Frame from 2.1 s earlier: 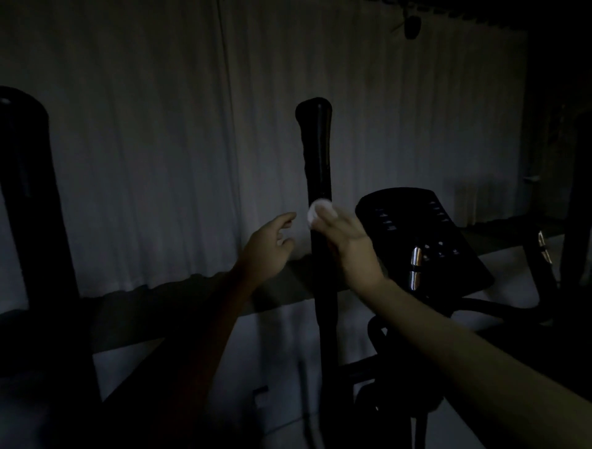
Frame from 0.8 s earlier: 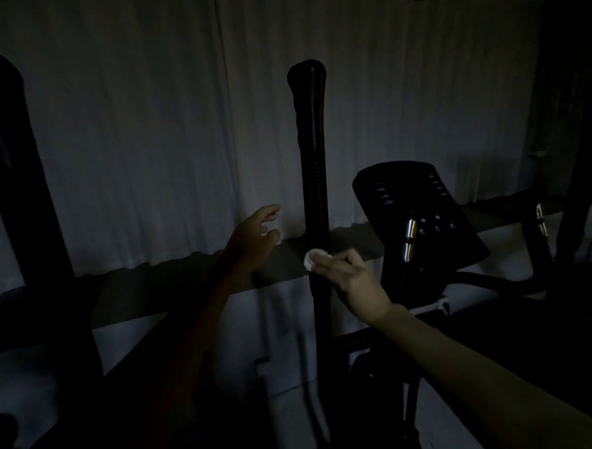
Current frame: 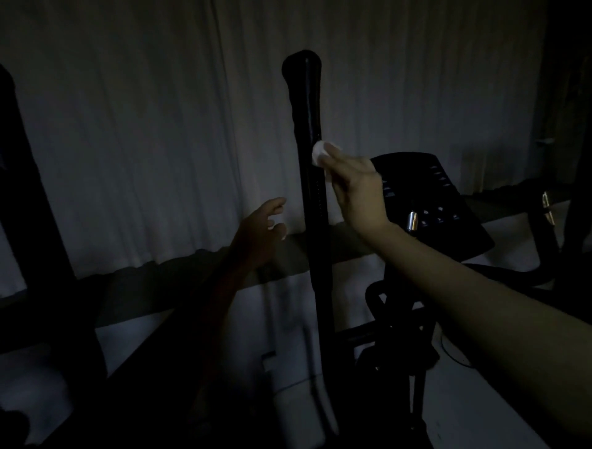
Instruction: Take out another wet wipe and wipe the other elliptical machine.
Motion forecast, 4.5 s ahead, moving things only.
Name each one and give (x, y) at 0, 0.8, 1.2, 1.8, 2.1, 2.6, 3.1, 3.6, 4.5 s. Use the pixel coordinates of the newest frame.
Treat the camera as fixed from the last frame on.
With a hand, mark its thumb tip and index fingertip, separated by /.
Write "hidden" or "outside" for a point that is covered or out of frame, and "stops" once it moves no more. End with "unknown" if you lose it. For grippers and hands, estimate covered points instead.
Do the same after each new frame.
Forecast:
white wet wipe: (323, 152) (326, 174) (331, 130) (328, 163) (333, 261) (333, 252) (343, 230) (312, 228) (306, 138)
left hand: (279, 226)/(283, 199) (278, 214)/(281, 186) (279, 221)/(284, 192) (281, 231)/(286, 202) (278, 242)/(284, 217) (278, 249)/(283, 225) (286, 236)/(289, 213) (308, 233)/(308, 221) (299, 152)/(301, 136)
right hand: (334, 174)/(324, 157) (331, 197)/(327, 180) (336, 140)/(330, 124) (334, 166)/(332, 152) (343, 266)/(333, 255) (341, 259)/(331, 245) (350, 234)/(340, 227) (320, 225)/(322, 219) (355, 208)/(346, 204)

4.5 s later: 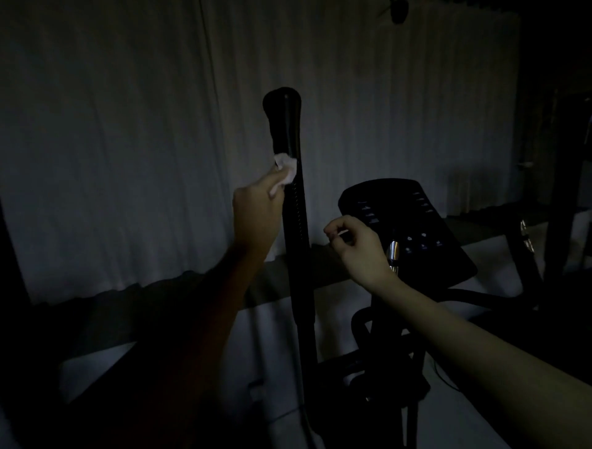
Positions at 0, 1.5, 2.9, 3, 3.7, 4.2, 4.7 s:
white wet wipe: (285, 169) (279, 180) (290, 240) (299, 259) (315, 304) (355, 334) (450, 361)
left hand: (279, 183)/(281, 168) (275, 189)/(281, 184) (281, 250)/(285, 241) (293, 266)/(297, 257) (323, 327)/(322, 321) (344, 334)/(353, 330) (434, 354)/(442, 345)
right hand: (336, 238)/(326, 235) (335, 238)/(324, 237) (344, 269)/(334, 266) (345, 269)/(335, 266) (356, 289)/(347, 285) (382, 306)/(373, 299) (456, 363)/(453, 355)

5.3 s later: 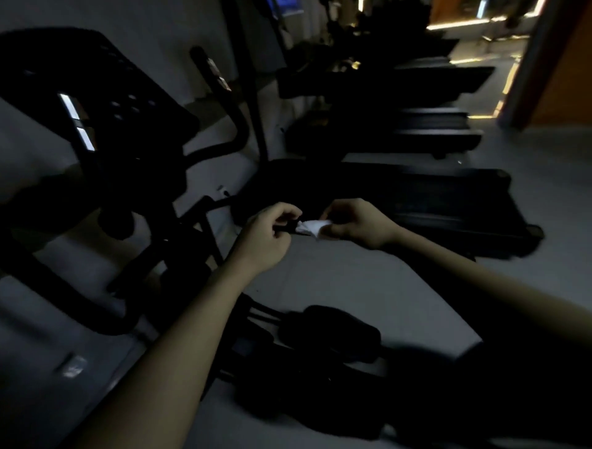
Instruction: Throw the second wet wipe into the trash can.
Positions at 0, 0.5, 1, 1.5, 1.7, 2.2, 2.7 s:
white wet wipe: (313, 228) (544, 297) outside outside outside outside outside
left hand: (279, 235)/(300, 216) (545, 293)/(537, 278) outside outside outside outside outside
right hand: (321, 230)/(322, 224) (550, 305)/(551, 298) outside outside outside outside outside

